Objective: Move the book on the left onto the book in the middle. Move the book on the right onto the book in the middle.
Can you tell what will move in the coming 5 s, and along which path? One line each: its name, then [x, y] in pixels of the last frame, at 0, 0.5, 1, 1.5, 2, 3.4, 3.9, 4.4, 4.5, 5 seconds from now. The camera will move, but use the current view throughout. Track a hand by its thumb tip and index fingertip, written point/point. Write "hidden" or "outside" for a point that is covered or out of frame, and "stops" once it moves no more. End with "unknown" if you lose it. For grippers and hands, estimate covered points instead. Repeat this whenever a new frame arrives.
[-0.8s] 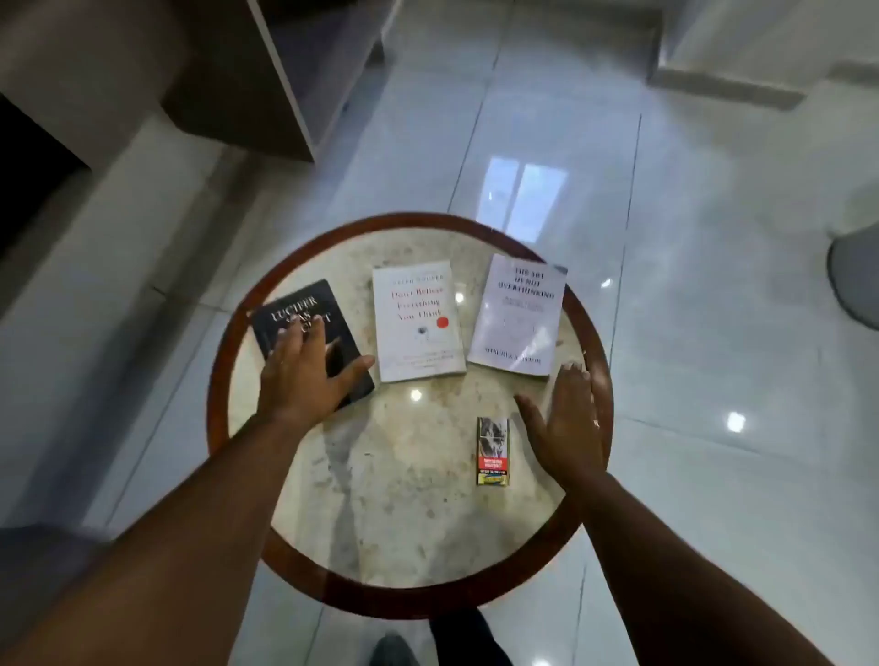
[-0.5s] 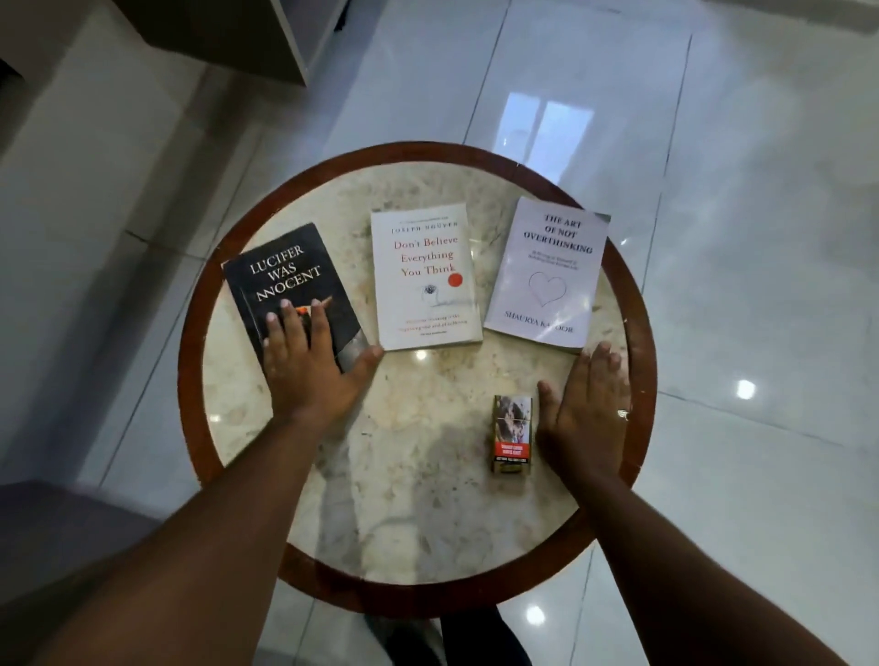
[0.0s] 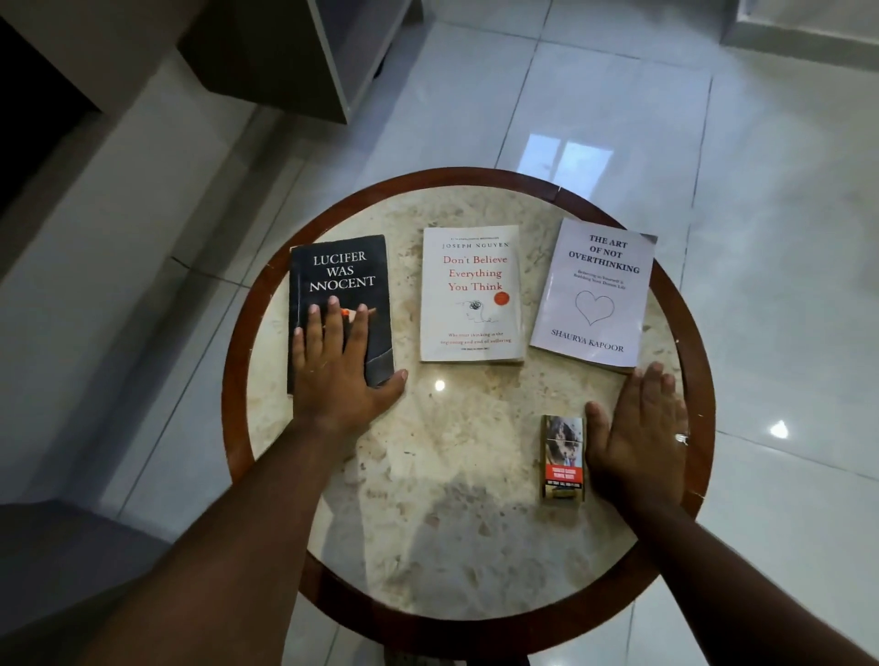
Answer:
white book "Don't Believe Everything You Think": [471, 294] [471, 294] [468, 294] [343, 311] [332, 321] [338, 324] [338, 324] [338, 324] [338, 324] hidden
lavender book "The Art of Not Overthinking": [595, 293] [595, 293] [595, 293] [595, 293] [595, 293] [559, 275] [476, 282] [328, 334] [328, 324] [333, 313]
left hand: [405, 367]/[357, 304] [526, 324]/[455, 265] [531, 324]/[459, 245] [410, 303]/[309, 260] [390, 348]/[313, 285] [607, 323]/[547, 244] [538, 307]/[431, 222] [391, 342]/[278, 294] [394, 332]/[285, 291] [387, 300]/[292, 293]

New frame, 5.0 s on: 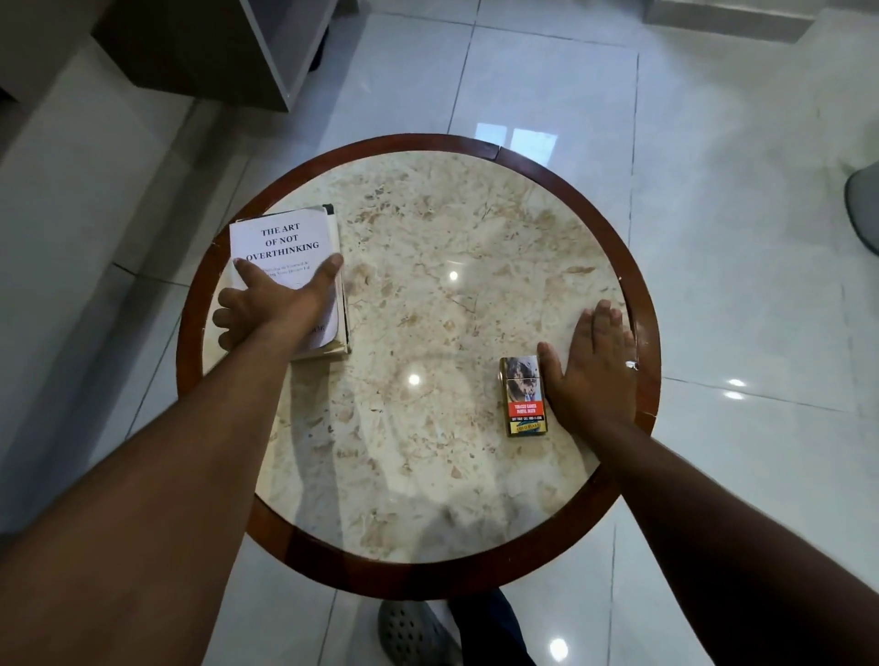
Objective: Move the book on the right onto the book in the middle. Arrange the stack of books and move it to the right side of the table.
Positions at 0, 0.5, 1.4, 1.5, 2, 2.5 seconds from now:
lavender book "The Art of Not Overthinking": [286, 280] [309, 279] [405, 245] [411, 240] [509, 239] [523, 250]
left hand: [338, 260]/[241, 264] [295, 245]/[260, 289] [366, 213]/[360, 216] [370, 210]/[371, 221] [467, 201]/[461, 250] [489, 220]/[472, 254]
right hand: [548, 344]/[593, 308] [345, 242]/[361, 277] [440, 220]/[449, 224] [443, 220]/[450, 229] [548, 187]/[553, 227] [558, 210]/[574, 239]

